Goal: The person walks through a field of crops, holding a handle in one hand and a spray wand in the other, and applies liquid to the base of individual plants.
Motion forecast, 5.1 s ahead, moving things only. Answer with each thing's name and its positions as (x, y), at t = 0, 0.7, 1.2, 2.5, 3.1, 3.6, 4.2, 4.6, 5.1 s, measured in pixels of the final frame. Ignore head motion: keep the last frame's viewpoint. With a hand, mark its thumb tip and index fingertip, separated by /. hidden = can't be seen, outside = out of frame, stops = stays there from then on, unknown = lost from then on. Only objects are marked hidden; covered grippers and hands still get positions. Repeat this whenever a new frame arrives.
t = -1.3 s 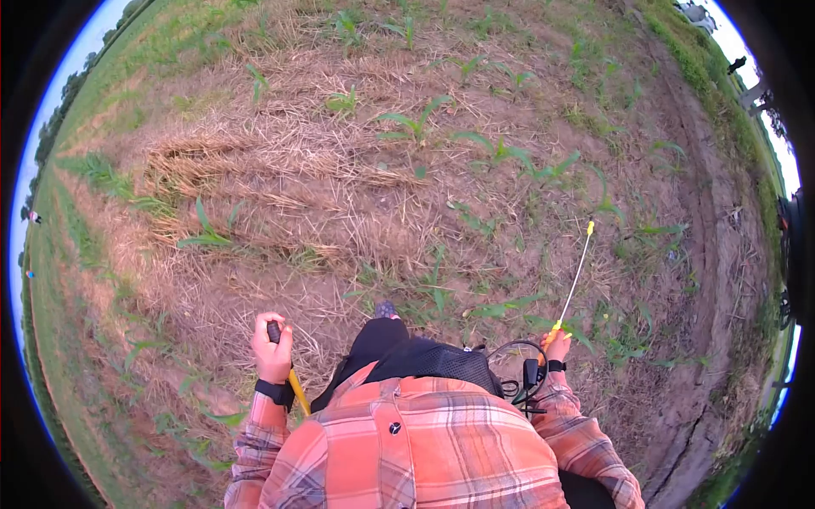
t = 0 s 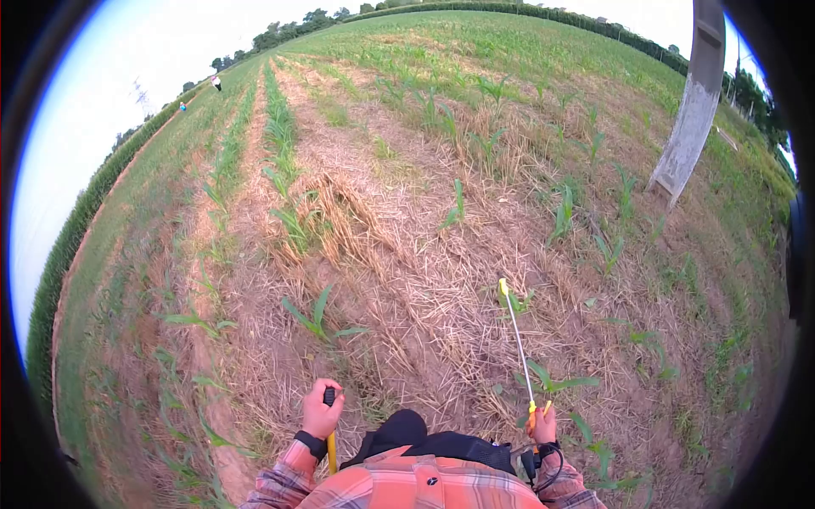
spray wand with yellow nozzle and orange grip: (522, 356) (498, 260) (414, 252) (559, 187) (479, 152) (573, 138) (539, 116) (490, 102) (522, 92)
yellow pump handle with black grip: (331, 429) (331, 321) (346, 265) (425, 160) (433, 130) (477, 109) (477, 94) (471, 70) (487, 74)
left hand: (343, 396)/(336, 390) (339, 294)/(333, 290) (343, 244)/(337, 240) (429, 154)/(428, 150) (434, 127)/(431, 124) (478, 104)/(475, 103) (475, 91)/(473, 90) (466, 71)/(464, 69) (482, 74)/(480, 72)
right hand: (539, 408)/(539, 412) (519, 299)/(521, 304) (462, 265)/(463, 269) (563, 204)/(563, 208) (510, 162)/(512, 166) (580, 153)/(580, 157) (552, 125)/(553, 127) (518, 105)/(519, 107) (538, 99)/(539, 101)

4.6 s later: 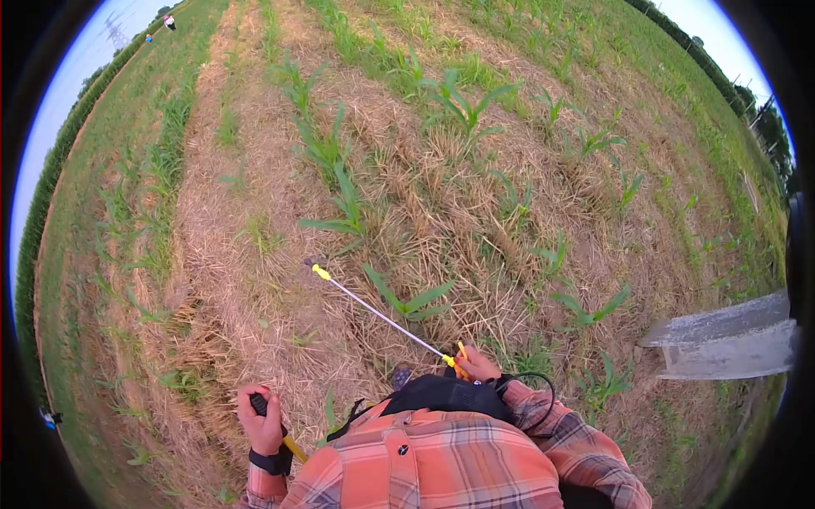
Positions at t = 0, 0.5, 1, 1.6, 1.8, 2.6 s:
spray wand with yellow nozzle and orange grip: (392, 323) (512, 206) (568, 170) (405, 123) (365, 134) (457, 62)
yellow pump handle with black grip: (279, 430) (377, 296) (386, 228) (328, 180) (319, 173) (338, 73)
left hand: (275, 397)/(264, 392) (374, 261)/(368, 254) (380, 201)/(374, 193) (320, 154)/(313, 152) (308, 152)/(302, 151) (330, 69)/(326, 64)
right hand: (456, 357)/(459, 358) (539, 252)/(540, 256) (573, 205)/(570, 210) (451, 138)/(454, 144) (421, 133)/(423, 137) (473, 79)/(474, 84)

